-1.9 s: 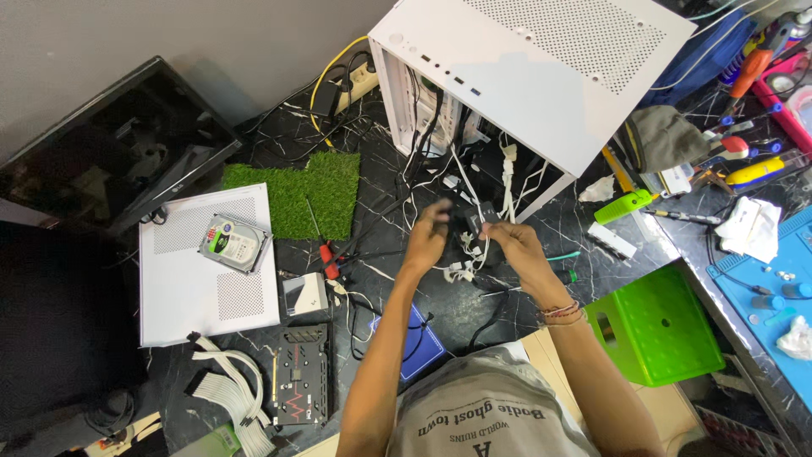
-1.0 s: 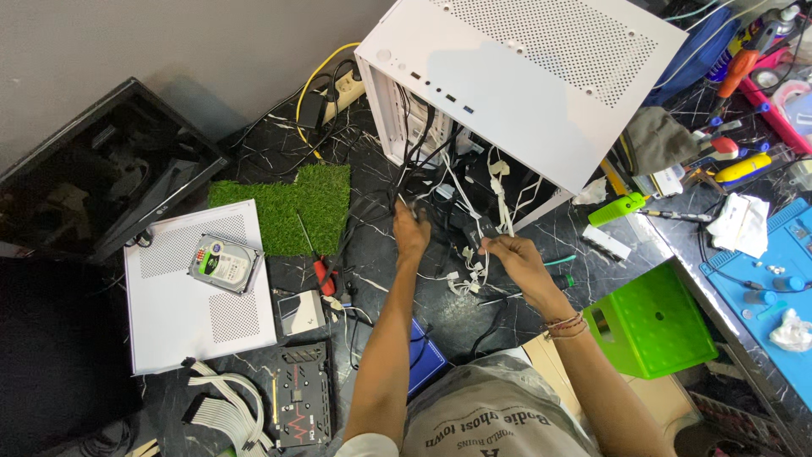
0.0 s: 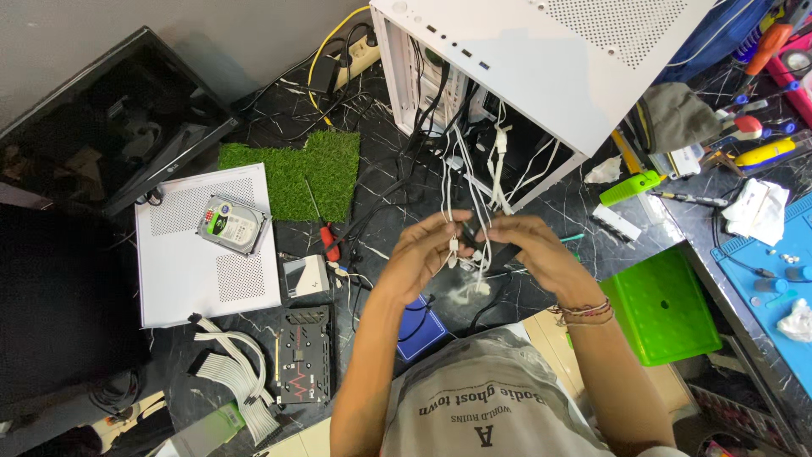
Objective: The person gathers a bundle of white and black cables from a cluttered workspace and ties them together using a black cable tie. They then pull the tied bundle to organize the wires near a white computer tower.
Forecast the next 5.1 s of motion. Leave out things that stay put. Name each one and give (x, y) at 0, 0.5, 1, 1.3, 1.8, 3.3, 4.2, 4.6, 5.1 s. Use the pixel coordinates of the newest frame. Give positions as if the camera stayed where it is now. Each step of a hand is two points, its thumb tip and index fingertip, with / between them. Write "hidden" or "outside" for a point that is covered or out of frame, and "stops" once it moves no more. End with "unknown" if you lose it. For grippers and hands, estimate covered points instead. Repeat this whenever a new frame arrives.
black fan controller hub: (492, 246) (498, 235) (536, 226) (490, 190) (471, 170) (460, 187) (468, 191) stops
bundle of white cables with connectors: (459, 241) (459, 236) (478, 234) (452, 182) (425, 135) (412, 165) (418, 174) stops
left hand: (455, 227)/(468, 215) (467, 226)/(462, 220) (487, 226)/(487, 220) (468, 183)/(464, 185) (440, 151)/(435, 149) (431, 180)/(419, 180) (441, 188)/(427, 189) (434, 177)/(422, 182) (441, 181)/(428, 181)
right hand: (486, 229)/(483, 233) (481, 243)/(469, 227) (523, 250)/(529, 210) (502, 197)/(489, 174) (479, 169)/(465, 149) (470, 197)/(458, 166) (481, 204)/(469, 174) stops

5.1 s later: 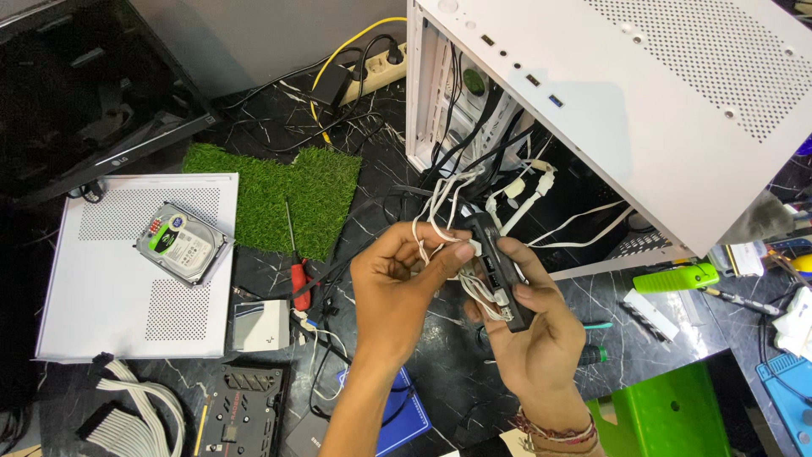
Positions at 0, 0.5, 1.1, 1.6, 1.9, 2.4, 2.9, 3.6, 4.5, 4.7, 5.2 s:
black fan controller hub: (500, 272) (500, 269) (500, 270) (501, 266) (498, 267) (496, 270) (499, 277) (531, 332) (515, 329) stops
bundle of white cables with connectors: (439, 228) (436, 226) (436, 226) (437, 225) (438, 224) (442, 231) (452, 244) (394, 243) (454, 235) (450, 214) (454, 221)
left hand: (467, 250)/(450, 248) (458, 235)/(450, 236) (461, 232)/(434, 261) (459, 227)/(441, 256) (459, 229)/(445, 256) (464, 256)/(461, 241) (465, 265)/(468, 263) (380, 260)/(390, 253) (491, 228)/(438, 199) (457, 230)/(440, 216) (471, 209)/(447, 207)
right hand: (521, 290)/(498, 246) (510, 294)/(502, 246) (507, 298)/(505, 249) (499, 291)/(506, 253) (485, 291)/(499, 253) (490, 293)/(514, 227) (488, 282)/(511, 232) (522, 335)/(524, 280) (503, 336)/(510, 285) stops

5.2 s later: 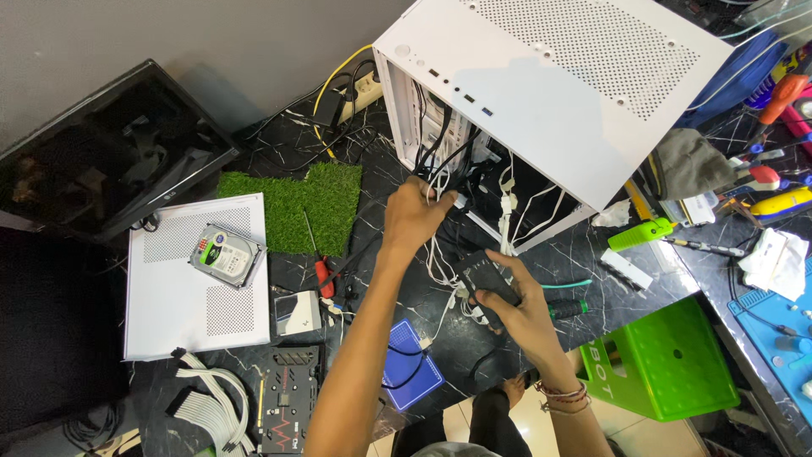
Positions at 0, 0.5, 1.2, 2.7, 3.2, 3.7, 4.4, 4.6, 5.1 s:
bundle of white cables with connectors: (436, 209) (432, 215) (431, 207) (430, 197) (482, 235) (405, 325) (407, 267) (411, 264) (413, 253)
left hand: (448, 198)/(431, 199) (425, 203)/(419, 204) (428, 200)/(423, 198) (402, 160)/(408, 144) (479, 213)/(493, 173) (412, 364)/(418, 272) (413, 266)/(403, 243) (426, 269)/(411, 242) (428, 251)/(418, 233)

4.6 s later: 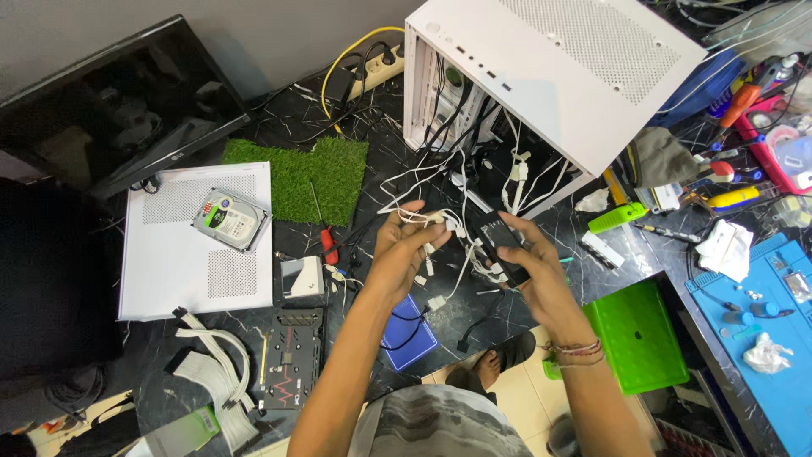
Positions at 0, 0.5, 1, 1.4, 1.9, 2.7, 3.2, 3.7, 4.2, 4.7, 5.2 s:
black fan controller hub: (504, 250) (494, 239) (487, 227) (488, 221) (494, 212) (491, 211) (491, 213) (491, 218) (492, 215) (500, 207) (501, 202)
bundle of white cables with connectors: (425, 223) (427, 213) (421, 212) (417, 204) (417, 201) (416, 196) (416, 194) (411, 203) (426, 190) (435, 172) (436, 203)
left hand: (440, 226)/(424, 205) (443, 211)/(432, 197) (429, 192)/(429, 189) (428, 187)/(429, 184) (425, 185)/(420, 185) (426, 178)/(425, 177) (424, 177)/(425, 176) (423, 203)/(414, 189) (443, 192)/(423, 180) (469, 171)/(445, 162) (458, 198)/(424, 206)
right hand: (498, 247)/(498, 212) (489, 239)/(492, 207) (489, 226)/(487, 193) (491, 221)/(483, 189) (503, 216)/(488, 181) (502, 218)/(481, 184) (500, 220)/(478, 183) (506, 225)/(473, 178) (501, 226)/(485, 172) (511, 208)/(507, 180) (516, 205)/(500, 174)

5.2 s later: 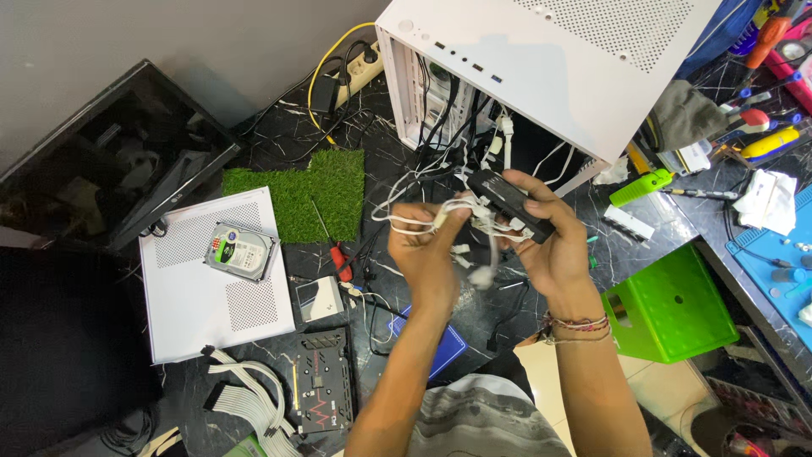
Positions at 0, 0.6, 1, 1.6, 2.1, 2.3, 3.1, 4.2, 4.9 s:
bundle of white cables with connectors: (439, 217) (447, 221) (433, 204) (437, 188) (440, 198) (436, 203) (430, 200) stops
left hand: (462, 208)/(427, 222) (480, 210)/(441, 226) (439, 193)/(420, 197) (461, 180)/(433, 184) (451, 183)/(448, 171) (453, 184)/(447, 179) (456, 189)/(440, 191) (465, 195)/(449, 187) (456, 211)/(443, 184)
right hand: (527, 208)/(504, 174) (525, 214)/(504, 173) (531, 219)/(504, 172) (519, 211)/(514, 174) (520, 219)/(508, 175) (522, 219)/(509, 175) (526, 216)/(505, 174) (512, 212)/(505, 172) (508, 216)/(502, 178)

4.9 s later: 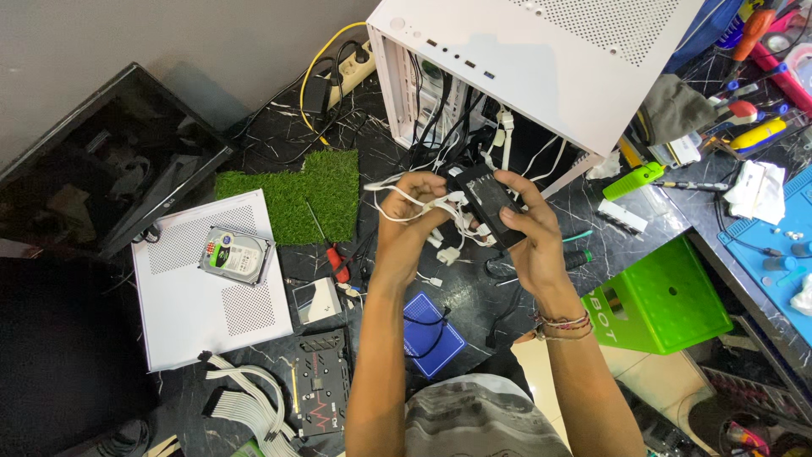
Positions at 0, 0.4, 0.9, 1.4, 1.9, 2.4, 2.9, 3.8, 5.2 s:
black fan controller hub: (491, 206) (495, 209) (498, 211) (496, 210) (494, 214) (495, 215) (495, 217) (494, 213) (501, 222)
bundle of white cables with connectors: (425, 204) (425, 201) (425, 201) (426, 202) (427, 204) (426, 208) (427, 211) (425, 207) (432, 225)
left hand: (452, 209)/(438, 182) (454, 200)/(451, 188) (456, 198)/(455, 184) (457, 199)/(456, 184) (459, 204)/(446, 184) (455, 209)/(452, 196) (456, 214)/(456, 201) (429, 219)/(419, 183) (416, 235)/(409, 209)
right hand: (503, 212)/(496, 174) (505, 211)/(498, 174) (506, 211)/(501, 176) (503, 213)/(498, 174) (504, 219)/(493, 180) (503, 223)/(494, 176) (504, 225)/(497, 176) (501, 220)/(495, 177) (519, 230)/(489, 187)

